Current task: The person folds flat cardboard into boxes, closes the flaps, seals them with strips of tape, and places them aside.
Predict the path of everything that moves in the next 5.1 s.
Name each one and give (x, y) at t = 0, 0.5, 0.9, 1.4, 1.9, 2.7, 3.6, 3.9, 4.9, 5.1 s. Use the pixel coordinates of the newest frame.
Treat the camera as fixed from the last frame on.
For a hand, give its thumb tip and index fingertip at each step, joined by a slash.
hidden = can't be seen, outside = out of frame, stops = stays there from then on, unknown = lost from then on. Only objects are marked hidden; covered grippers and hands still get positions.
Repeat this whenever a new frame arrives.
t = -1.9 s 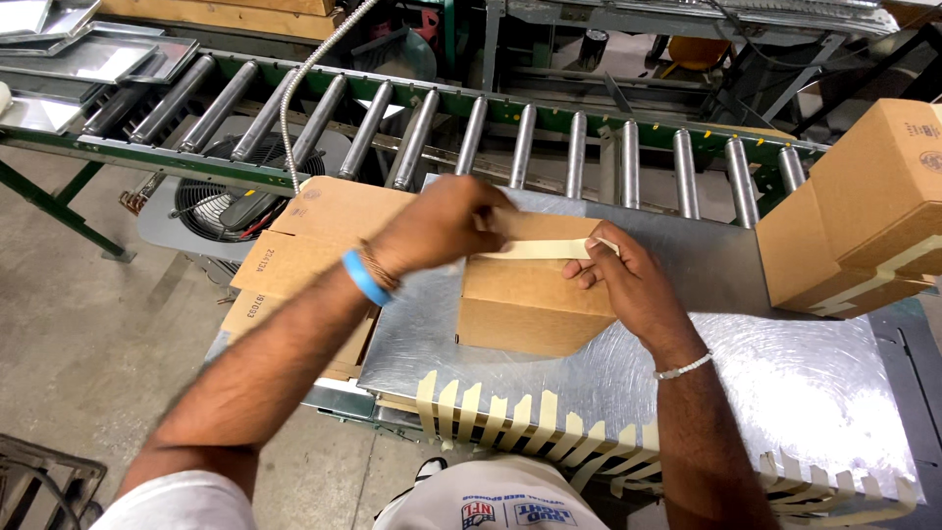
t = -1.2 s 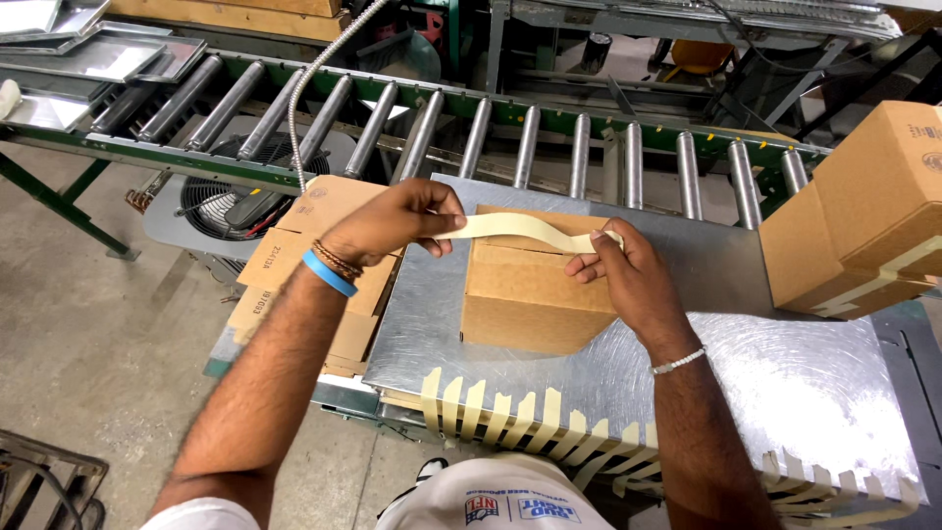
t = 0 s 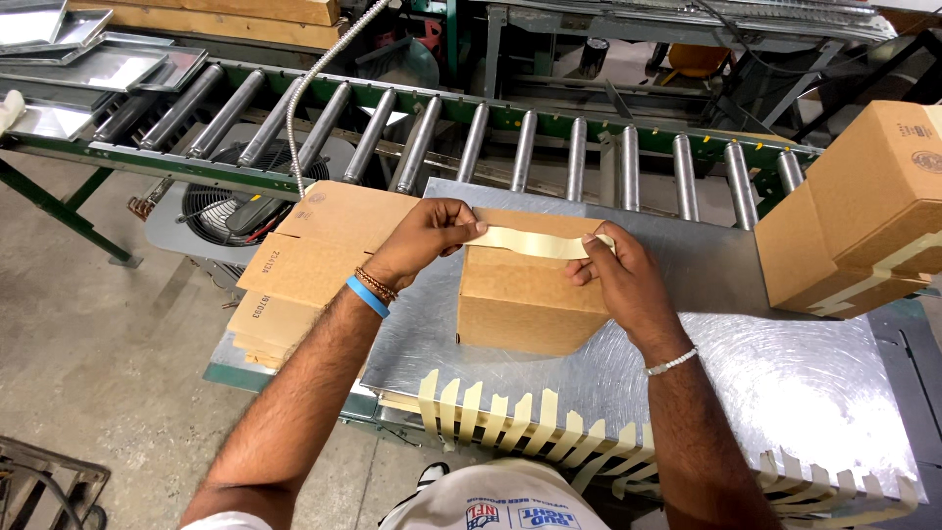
left hand: (484, 230)/(476, 235) (478, 234)/(473, 239) (471, 232)/(465, 236) (474, 238)/(464, 242) (472, 231)/(464, 235) (473, 239)/(459, 246) (475, 281)/(451, 239) (477, 276)/(466, 240) (443, 289)/(465, 271) (469, 268)/(447, 221)

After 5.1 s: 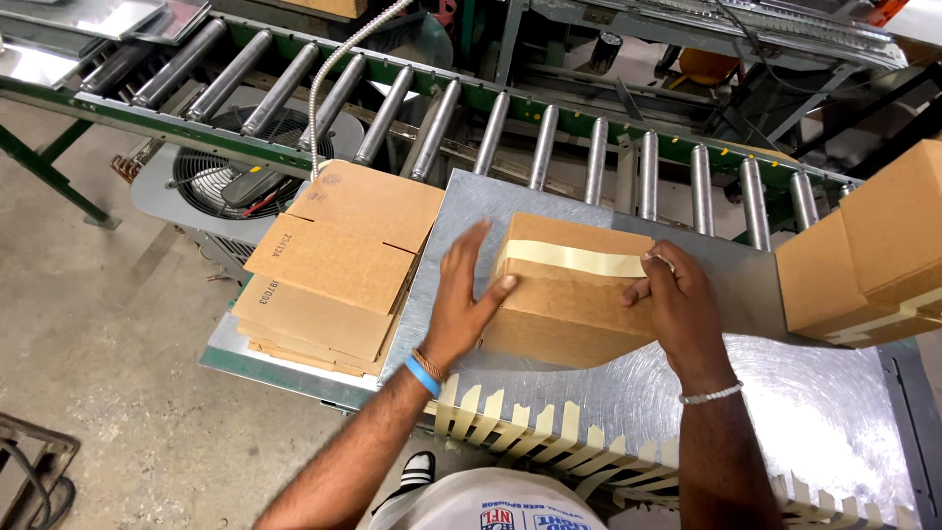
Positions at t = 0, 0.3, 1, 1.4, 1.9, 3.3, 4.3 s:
strip of cream masking tape: (573, 259) (584, 252) (603, 237) (596, 256) (588, 262) stops
left hand: (516, 274)/(490, 220) (542, 287)/(542, 232) (542, 278)/(540, 235) (541, 276)/(541, 235) (541, 281)/(543, 232) (551, 294)/(531, 255) (545, 287)/(527, 245)
right hand: (649, 257)/(636, 272) (666, 250)/(656, 261) (694, 227)/(697, 237) (689, 268)/(696, 275) (672, 278)/(674, 286) (657, 282)/(655, 288) (653, 281)/(652, 291)

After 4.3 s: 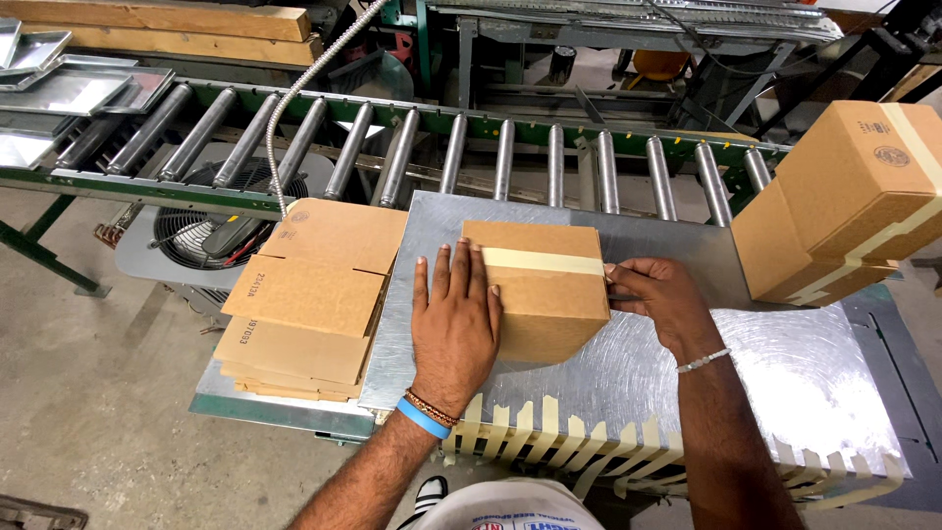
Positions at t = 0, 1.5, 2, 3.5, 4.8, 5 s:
small brown cardboard box: (534, 290) (524, 287) (532, 292) (524, 287) (472, 277) (476, 279)
strip of cream masking tape: (540, 262) (517, 259) (540, 263) (524, 255) (464, 244) (467, 248)
left hand: (495, 288)/(475, 251) (634, 301)/(596, 254) (530, 271)/(488, 238) (492, 276)/(449, 266) (420, 269)/(399, 269) (423, 271)/(403, 267)
right hand: (604, 269)/(606, 279) (601, 268)/(603, 276) (602, 268)/(601, 278) (592, 262)/(584, 272) (497, 315)/(539, 240) (502, 326)/(558, 236)

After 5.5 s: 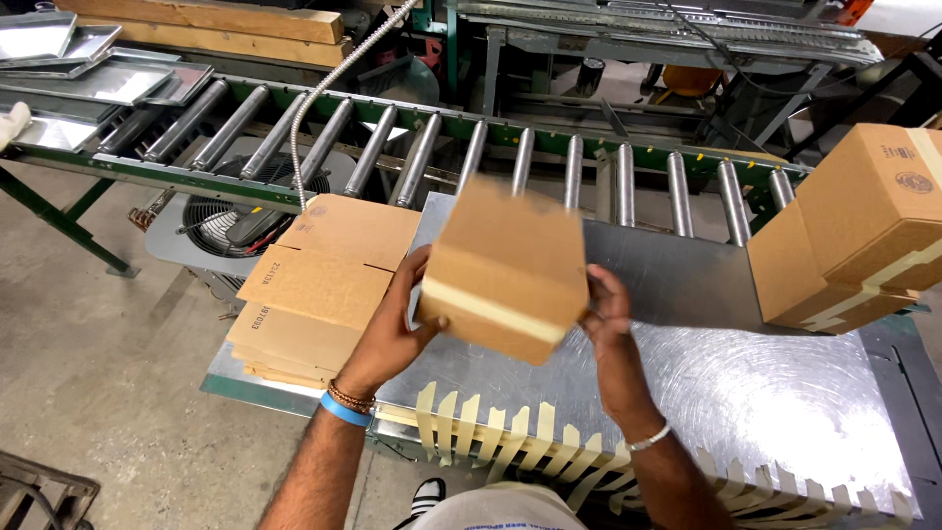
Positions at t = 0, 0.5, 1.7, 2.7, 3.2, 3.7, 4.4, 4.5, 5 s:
small brown cardboard box: (505, 271) (534, 285) (537, 296) stops
strip of cream masking tape: (424, 415) (424, 415) (424, 415) (424, 415) (431, 408) (417, 424) (457, 263) (499, 238) (464, 283)
left hand: (450, 316)/(438, 243) (458, 297)/(456, 269) (503, 301)/(484, 249) (403, 417)/(405, 422) (430, 422)/(424, 424) (418, 416)/(416, 416) (461, 273)/(464, 269) (494, 252)/(500, 246) (559, 283)/(560, 281)
right hand: (636, 331)/(598, 268) (624, 325)/(613, 308) (554, 302)/(586, 280) (574, 302)/(566, 269) (581, 304)/(566, 267) (564, 295)/(561, 274) (562, 296)/(560, 273) (572, 282)/(567, 270) (561, 276)/(562, 268)

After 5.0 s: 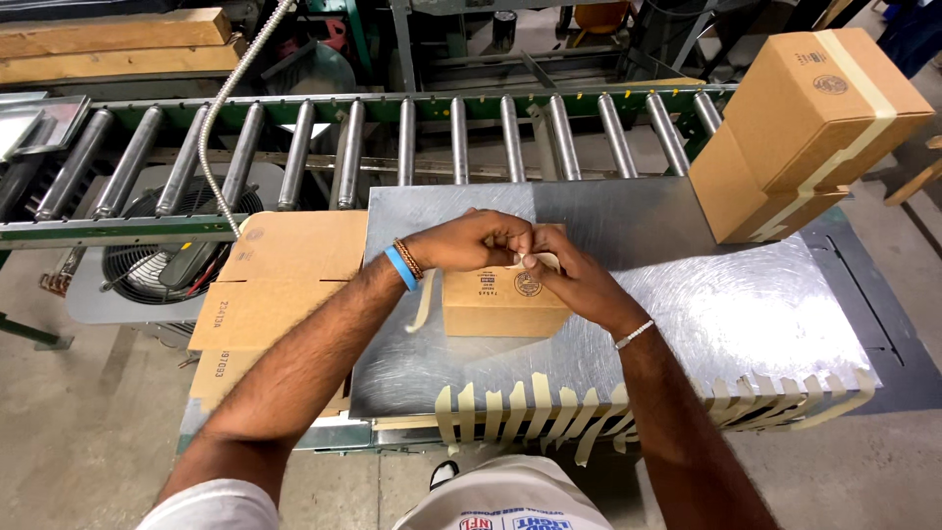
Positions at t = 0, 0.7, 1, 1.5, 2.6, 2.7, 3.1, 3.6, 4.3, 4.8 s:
strip of cream masking tape: (428, 287) (475, 255) (480, 249) (518, 247) (508, 255) (508, 255) (507, 253) (503, 254) (502, 241) (502, 241)
left hand: (522, 263)/(523, 261) (467, 257)/(467, 253) (414, 252)/(419, 255) (494, 276)/(504, 277) (441, 251)/(439, 241) (439, 256)/(438, 245) (439, 257)/(436, 244) (439, 258)/(435, 245) (445, 259)/(439, 253) (444, 265)/(435, 262)
right hand: (523, 258)/(522, 248) (542, 245)/(538, 262) (539, 246)/(537, 258) (519, 276)/(547, 240) (535, 258)/(565, 232) (534, 256)/(565, 231) (531, 259)/(561, 233) (525, 262)/(554, 232) stops

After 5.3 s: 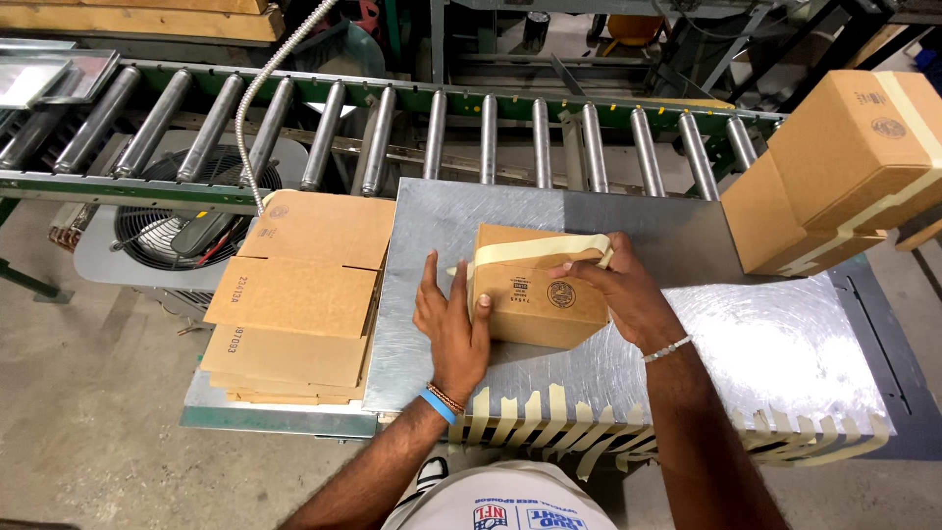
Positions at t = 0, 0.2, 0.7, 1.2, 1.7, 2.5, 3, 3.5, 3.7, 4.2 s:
strip of cream masking tape: (536, 247) (537, 247) (537, 248) (536, 247) (541, 246) (549, 259) (550, 237) (549, 260) (547, 263) (540, 266)
left hand: (482, 293)/(466, 262) (487, 290)/(474, 252) (462, 284)/(471, 254) (456, 294)/(467, 274) (500, 272)/(487, 227) (494, 282)/(492, 237) stops
right hand: (559, 271)/(586, 247) (560, 272)/(585, 249) (561, 272)/(584, 249) (558, 272)/(581, 250) (563, 268)/(585, 250) (631, 258)/(646, 258) (623, 207)/(642, 215) (632, 260)/(645, 259) (626, 264)/(637, 265) (613, 273)/(619, 277)

